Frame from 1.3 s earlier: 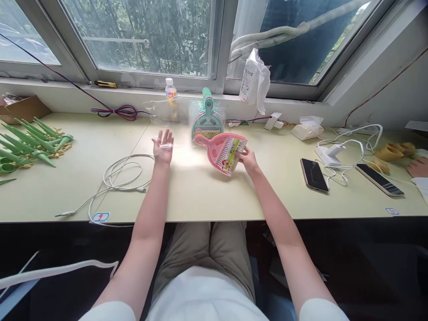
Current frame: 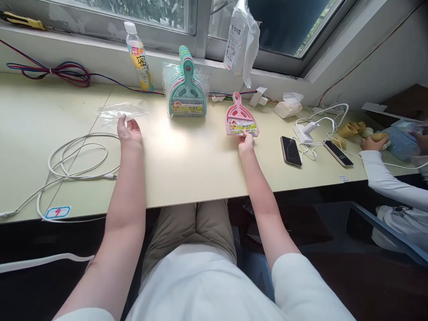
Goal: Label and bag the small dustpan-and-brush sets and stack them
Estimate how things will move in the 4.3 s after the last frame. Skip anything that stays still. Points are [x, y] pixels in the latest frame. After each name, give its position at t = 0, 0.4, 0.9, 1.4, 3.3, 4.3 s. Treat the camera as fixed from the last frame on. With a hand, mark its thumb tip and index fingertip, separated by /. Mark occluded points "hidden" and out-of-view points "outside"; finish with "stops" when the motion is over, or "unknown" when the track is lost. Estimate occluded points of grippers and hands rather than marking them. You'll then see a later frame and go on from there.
pink dustpan: [240, 119] [241, 121] [239, 122] [242, 121] [196, 143] [200, 148]
small pink brush: [240, 118] [240, 119] [238, 120] [242, 119] [196, 142] [199, 146]
colorful paper label: [241, 128] [243, 130] [241, 130] [244, 129] [247, 138] [247, 138]
clear plastic bag: [120, 114] [130, 116] [125, 113] [129, 116] stops
left hand: [122, 118]/[125, 117] [117, 122]/[131, 122] [128, 118]/[140, 120] [151, 114]/[164, 134] [191, 134]/[193, 134] [194, 134]/[200, 131]
right hand: [242, 128]/[246, 127] [243, 131]/[246, 128] [243, 131]/[246, 129] [244, 129]/[249, 129] [284, 262]/[253, 257] [196, 137]/[200, 141]

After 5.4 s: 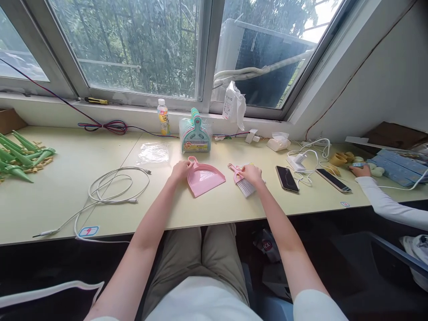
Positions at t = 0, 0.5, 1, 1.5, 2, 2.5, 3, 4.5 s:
pink dustpan: [203, 178] [205, 178] [219, 179] [219, 181] [221, 177] [221, 175] [211, 172] [198, 161]
small pink brush: [242, 180] [242, 181] [234, 176] [220, 181] [222, 177] [221, 175] [211, 172] [198, 160]
colorful paper label: [245, 167] [245, 167] [245, 167] [245, 167] [245, 167] [245, 167] [245, 167] [209, 159]
left hand: [195, 164]/[190, 172] [196, 165]/[188, 173] [211, 175]/[204, 181] [198, 171]/[203, 163] [201, 172]/[207, 171] [203, 174]/[209, 173] [198, 155]/[196, 152] [196, 157]/[198, 152]
right hand: [241, 172]/[242, 173] [240, 175]/[243, 176] [231, 169]/[232, 167] [212, 174]/[213, 173] [215, 173]/[215, 172] [216, 172]/[215, 172] [207, 164]/[209, 163] [206, 167]/[199, 163]

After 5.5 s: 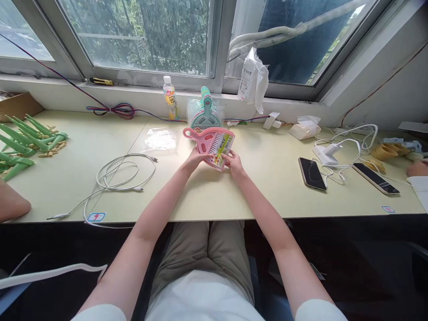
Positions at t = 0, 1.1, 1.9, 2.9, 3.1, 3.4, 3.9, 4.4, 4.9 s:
pink dustpan: [214, 146] [216, 151] [220, 144] [223, 142] [221, 145] [216, 145] [221, 142] stops
small pink brush: [214, 145] [216, 150] [220, 143] [222, 141] [221, 144] [216, 144] [221, 141] stops
colorful paper label: [222, 150] [225, 153] [231, 148] [233, 149] [231, 150] [226, 150] [230, 148] stops
clear plastic bag: [160, 140] [159, 142] [181, 116] [195, 125] [198, 124] [204, 129] [212, 136] [217, 135] [218, 135]
left hand: [214, 155]/[214, 142] [176, 151]/[175, 150] [187, 139]/[194, 140] [173, 131]/[156, 128] [176, 129]/[177, 127] [195, 138]/[196, 128] [216, 149]/[215, 136] [222, 153]/[196, 137] [218, 152]/[194, 138]
right hand: [220, 154]/[223, 150] [222, 158]/[227, 153] [229, 151]/[232, 148] [228, 152]/[232, 150] [227, 152]/[231, 151] [225, 153]/[229, 150] [227, 151]/[236, 146] [229, 151]/[247, 145] [227, 151]/[244, 143]

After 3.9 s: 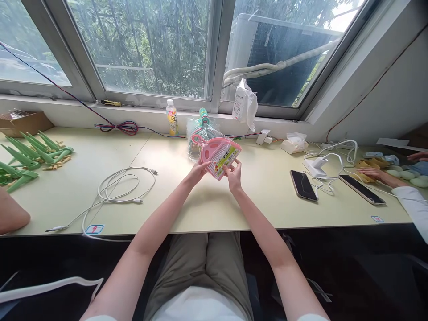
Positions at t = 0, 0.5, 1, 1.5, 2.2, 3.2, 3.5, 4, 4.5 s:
clear plastic bag: [209, 150] [214, 149] [215, 149] [217, 147] [219, 148] [219, 150] stops
left hand: [213, 161]/[212, 150] [219, 165]/[195, 150] [215, 164]/[193, 151] [218, 162]/[198, 150] [217, 162]/[215, 157] [219, 164]/[215, 158] [223, 168]/[218, 161] [221, 167]/[221, 160] [217, 166]/[215, 154]
right hand: [223, 164]/[232, 159] [225, 163]/[242, 158] [223, 163]/[239, 156] [226, 163]/[240, 158] [227, 163]/[247, 160] [232, 160]/[255, 154] [232, 160]/[254, 157] [231, 162]/[252, 155] [239, 160]/[256, 155]

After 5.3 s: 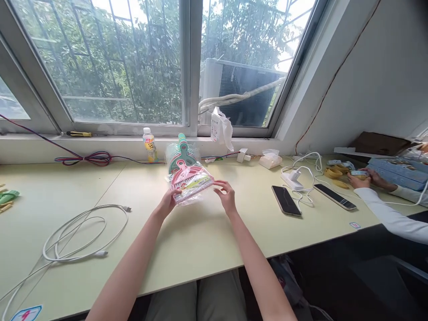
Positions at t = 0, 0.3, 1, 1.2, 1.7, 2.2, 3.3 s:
pink dustpan: [190, 180] [193, 185] [197, 189] [195, 190] [203, 182] [188, 165] [185, 167]
small pink brush: [189, 178] [193, 183] [196, 187] [195, 188] [203, 180] [188, 164] [185, 166]
colorful paper label: [194, 186] [197, 191] [199, 196] [197, 196] [204, 190] [188, 173] [186, 178]
clear plastic bag: [190, 182] [194, 188] [197, 191] [195, 192] [203, 184] [188, 166] [185, 168]
left hand: [183, 192]/[185, 182] [188, 197]/[190, 195] [191, 203]/[192, 189] [189, 199]/[189, 189] [191, 191]/[186, 181] [173, 178]/[175, 177] [172, 178]/[167, 171]
right hand: [214, 188]/[213, 184] [215, 187]/[214, 188] [215, 189]/[222, 180] [210, 191]/[220, 182] [216, 190]/[220, 181] [201, 173]/[200, 168] [203, 169]/[204, 169]

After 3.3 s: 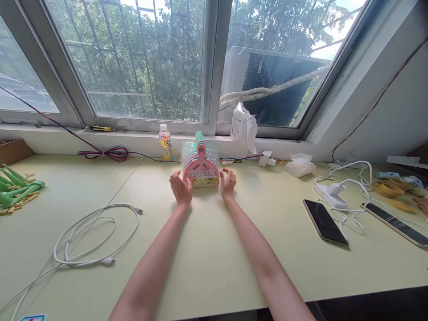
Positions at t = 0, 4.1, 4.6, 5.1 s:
left hand: [187, 179]/[182, 172] [172, 193]/[175, 191] [187, 194]/[185, 194] [186, 198]/[186, 197]

